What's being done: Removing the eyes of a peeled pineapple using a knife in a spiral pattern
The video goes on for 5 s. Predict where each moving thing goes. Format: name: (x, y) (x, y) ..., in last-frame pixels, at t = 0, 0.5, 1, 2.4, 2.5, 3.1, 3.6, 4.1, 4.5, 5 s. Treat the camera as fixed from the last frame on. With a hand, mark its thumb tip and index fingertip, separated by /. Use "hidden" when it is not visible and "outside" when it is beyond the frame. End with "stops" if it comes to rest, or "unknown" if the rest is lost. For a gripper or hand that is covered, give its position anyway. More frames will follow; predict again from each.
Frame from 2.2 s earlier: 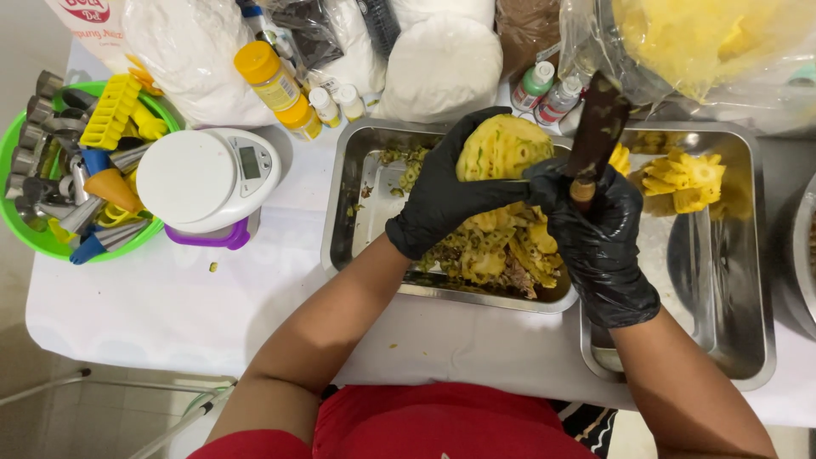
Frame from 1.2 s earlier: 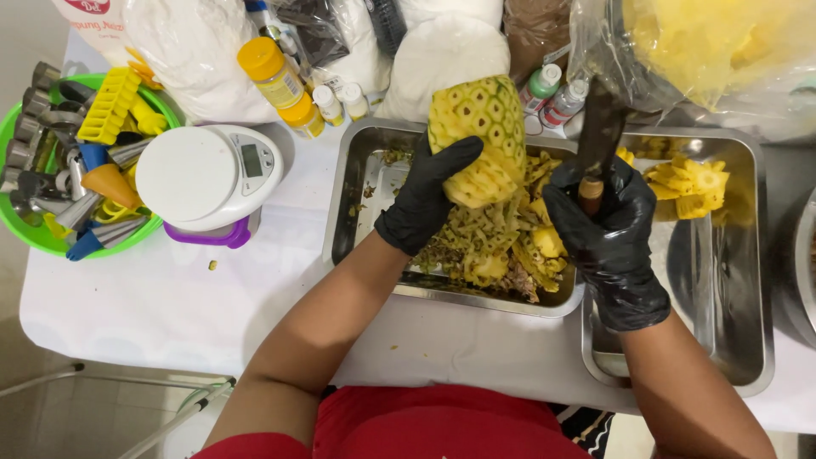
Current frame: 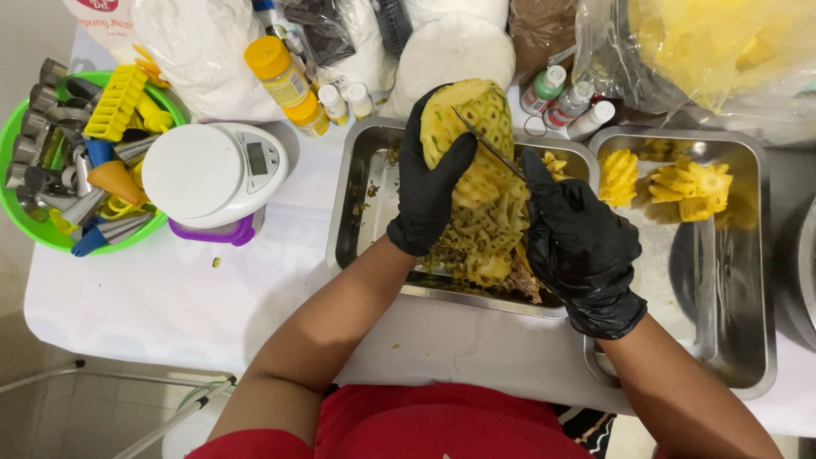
peeled pineapple: (471, 140) (470, 142) (469, 143) (473, 150) (477, 151) (472, 147) (476, 148) (477, 149) (482, 151) (488, 163)
knife with wooden handle: (505, 158) (501, 163) (493, 156) (491, 160) (487, 161) (487, 157) (491, 162) (486, 160) (497, 159) (528, 157)
left hand: (471, 131)/(438, 85) (470, 132)/(429, 84) (471, 138)/(432, 80) (478, 154)/(443, 89) (486, 170)/(447, 91) (490, 158)/(465, 94) (480, 177)/(463, 97) (500, 174)/(469, 103) (511, 183)/(471, 99) (502, 172)/(475, 96)
right hand: (538, 180)/(544, 141) (539, 187)/(542, 147) (542, 188)/(542, 148) (538, 200)/(524, 159) (537, 201)/(521, 160) (548, 195)/(524, 152) (545, 192)/(525, 154) (544, 196)/(519, 155) (544, 190)/(554, 166) (554, 186)/(561, 159)

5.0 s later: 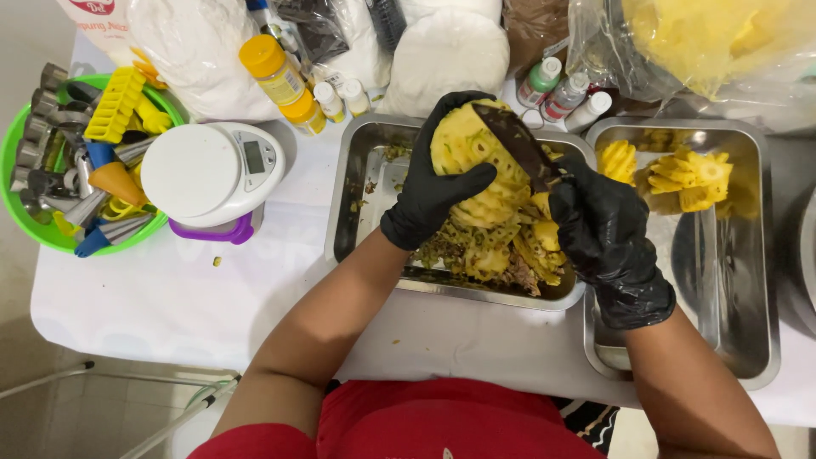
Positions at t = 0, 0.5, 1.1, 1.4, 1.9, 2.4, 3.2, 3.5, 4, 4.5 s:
knife with wooden handle: (525, 153) (513, 157) (516, 161) (507, 161) (510, 160) (509, 157) (512, 154) (524, 145) (504, 161) (499, 160)
left hand: (499, 168)/(470, 93) (498, 178)/(479, 106) (490, 163)/(457, 88) (508, 183)/(480, 101) (500, 176)/(476, 103) (501, 177)/(486, 106) (483, 142)/(465, 88) (484, 138)/(468, 91) (475, 137)/(462, 89) (474, 135)/(462, 90)
right hand: (552, 181)/(559, 154) (544, 195)/(563, 161) (542, 213)/(554, 172) (537, 215)/(552, 170) (537, 226)/(558, 176) (547, 219)/(557, 181) (553, 214)/(570, 177) (548, 213)/(561, 176) (539, 216)/(553, 178) (536, 219)/(551, 183)

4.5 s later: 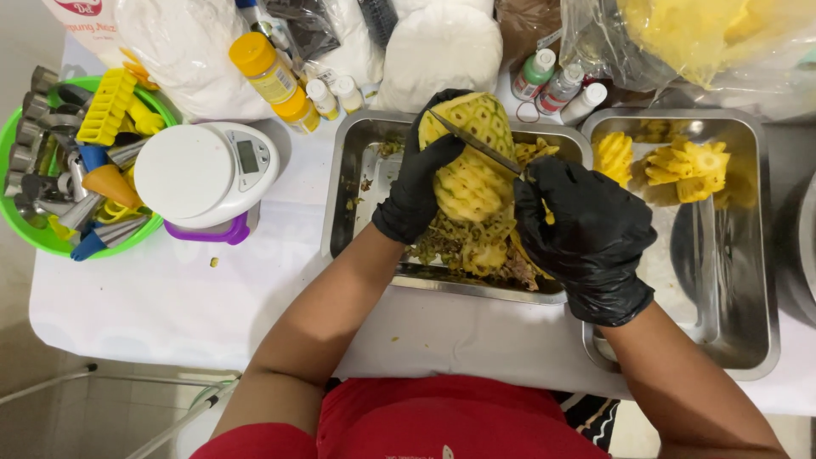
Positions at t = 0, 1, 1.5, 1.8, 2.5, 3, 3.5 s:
peeled pineapple: (469, 153) (472, 154) (472, 154) (467, 151) (471, 150) (490, 172) (495, 176)
knife with wooden handle: (495, 154) (504, 156) (504, 155) (494, 147) (492, 144) (540, 171) (518, 177)
left hand: (468, 129)/(455, 85) (479, 139)/(459, 88) (479, 137)/(456, 88) (470, 131)/(448, 84) (470, 134)/(451, 91) (518, 185)/(502, 118) (523, 186)/(509, 123)
right hand: (533, 214)/(547, 176) (539, 205)/(551, 168) (531, 205)/(542, 170) (521, 201)/(531, 167) (509, 197)/(515, 165) (502, 176)/(528, 123) (519, 186)/(530, 153)

